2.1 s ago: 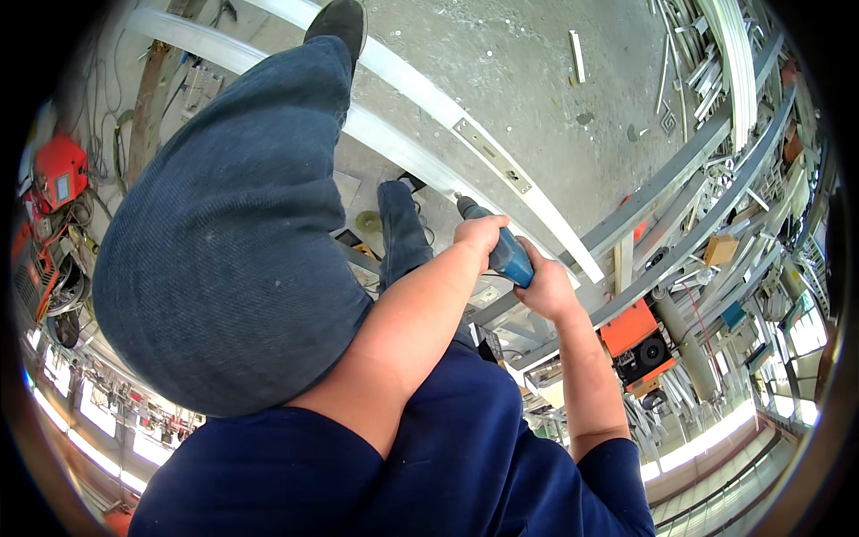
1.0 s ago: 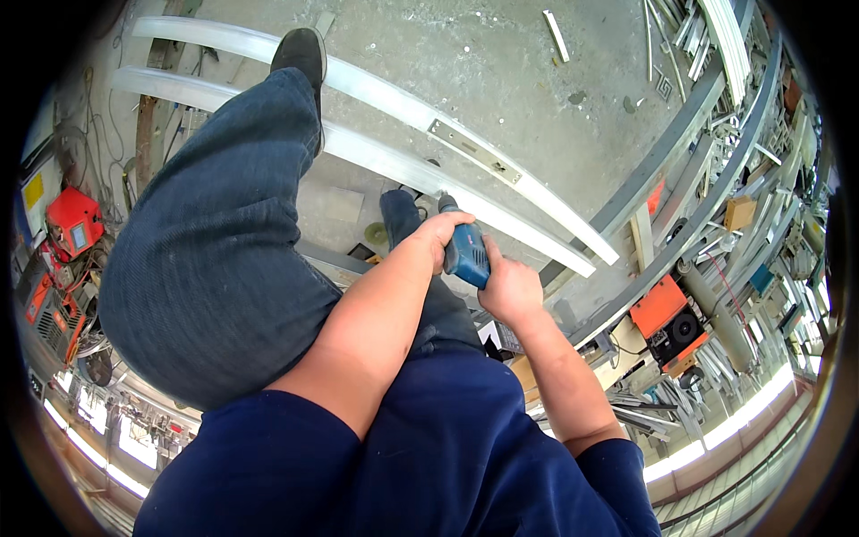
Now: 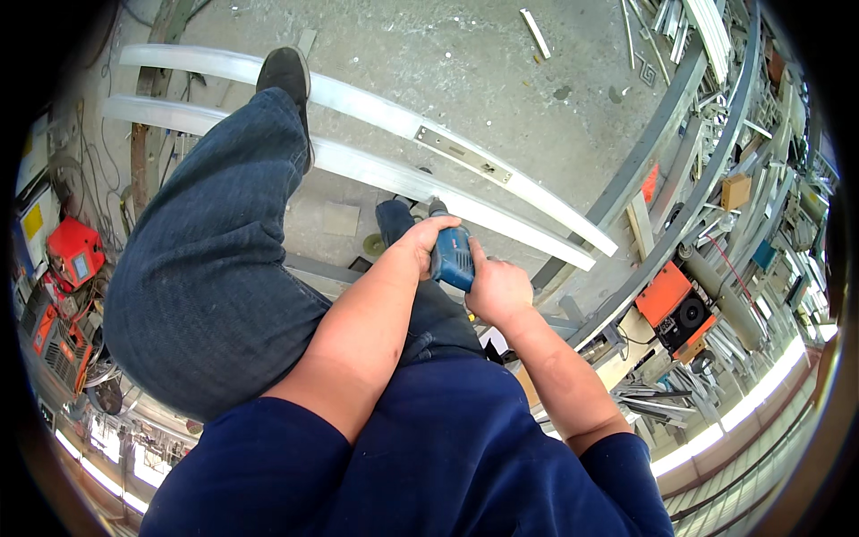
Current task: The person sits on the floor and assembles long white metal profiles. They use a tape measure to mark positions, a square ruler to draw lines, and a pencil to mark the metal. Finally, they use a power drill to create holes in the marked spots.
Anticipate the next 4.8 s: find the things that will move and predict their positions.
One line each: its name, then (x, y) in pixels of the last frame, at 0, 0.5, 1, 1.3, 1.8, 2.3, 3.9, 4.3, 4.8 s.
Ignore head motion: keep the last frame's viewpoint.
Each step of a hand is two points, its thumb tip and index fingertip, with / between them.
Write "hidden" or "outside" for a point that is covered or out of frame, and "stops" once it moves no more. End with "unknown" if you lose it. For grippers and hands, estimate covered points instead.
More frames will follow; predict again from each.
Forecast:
blue corded power drill: (451, 252) (453, 248) (454, 247) (456, 250) (456, 252) (458, 250) (495, 271) (512, 261) (449, 257)
left hand: (458, 218)/(461, 232) (457, 211)/(465, 230) (458, 211)/(465, 228) (459, 213)/(467, 230) (459, 215)/(467, 232) (461, 213)/(469, 230) (507, 241)/(498, 250) (540, 252)/(519, 230) (471, 262)/(463, 221)
right hand: (479, 293)/(476, 242) (483, 281)/(478, 235) (486, 280)/(477, 234) (487, 284)/(478, 235) (487, 286)/(479, 238) (490, 282)/(481, 237) (501, 313)/(520, 261) (482, 318)/(536, 267) (502, 341)/(498, 342)

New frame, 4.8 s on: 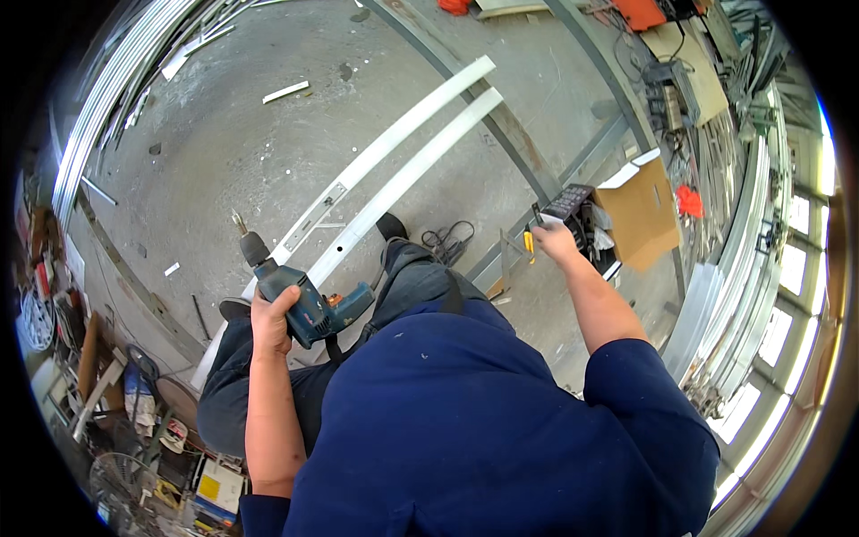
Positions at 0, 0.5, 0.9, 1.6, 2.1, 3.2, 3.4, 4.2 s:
blue corded power drill: (295, 298) (315, 288) (320, 286) (300, 318) (300, 297) (326, 313) (322, 317) (329, 317)
large metal scissors: hidden hidden hidden hidden hidden (454, 249) (469, 271) (505, 241)
left hand: (298, 288)/(286, 276) (331, 288)/(307, 268) (342, 300)/(308, 271) (317, 313)/(292, 304) (312, 289)/(297, 284) (337, 326)/(322, 305) (335, 330)/(317, 304) (349, 324)/(322, 304)
right hand: (532, 229)/(538, 231) (478, 256)/(481, 247) (440, 218)/(443, 209) (438, 240)/(441, 232) (457, 260)/(463, 260) (452, 249)/(444, 258) (473, 260)/(464, 269) (494, 246)/(504, 254)

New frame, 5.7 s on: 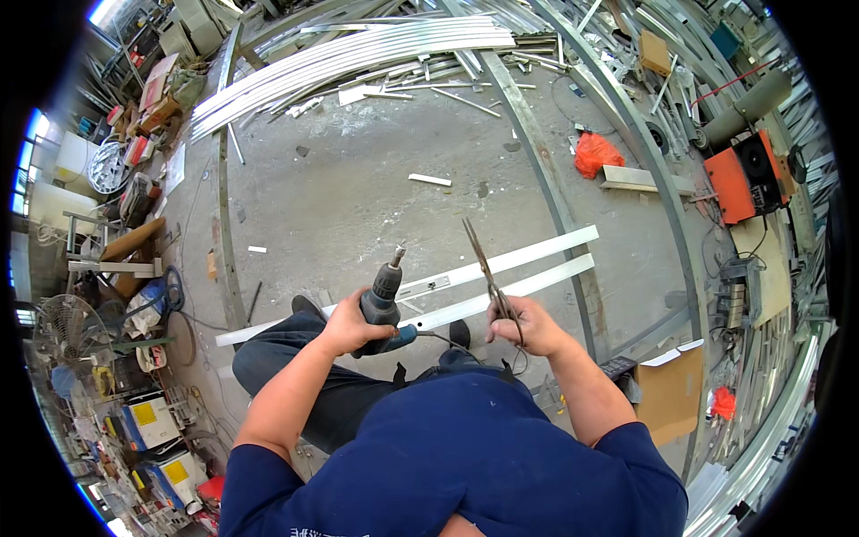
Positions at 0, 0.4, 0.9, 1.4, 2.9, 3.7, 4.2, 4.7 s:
blue corded power drill: (380, 311) (397, 299) (395, 303) (397, 310) (396, 314) (391, 321) (375, 342) (456, 358)
large metal scissors: (494, 291) (500, 283) (478, 283) (454, 288) (489, 280) (510, 292) (494, 274) (487, 278)
left hand: (394, 331)/(377, 292) (401, 324)/(391, 290) (401, 330)/(390, 292) (398, 335)/(391, 300) (397, 339)/(391, 301) (400, 341)/(385, 307) (387, 340)/(379, 331) (451, 333)/(458, 340)
right hand: (490, 326)/(489, 324) (476, 305)/(493, 292) (453, 306)/(482, 288) (443, 315)/(480, 301) (470, 282)/(481, 281) (498, 304)/(520, 310) (487, 294)/(502, 283) (473, 383)/(466, 341)

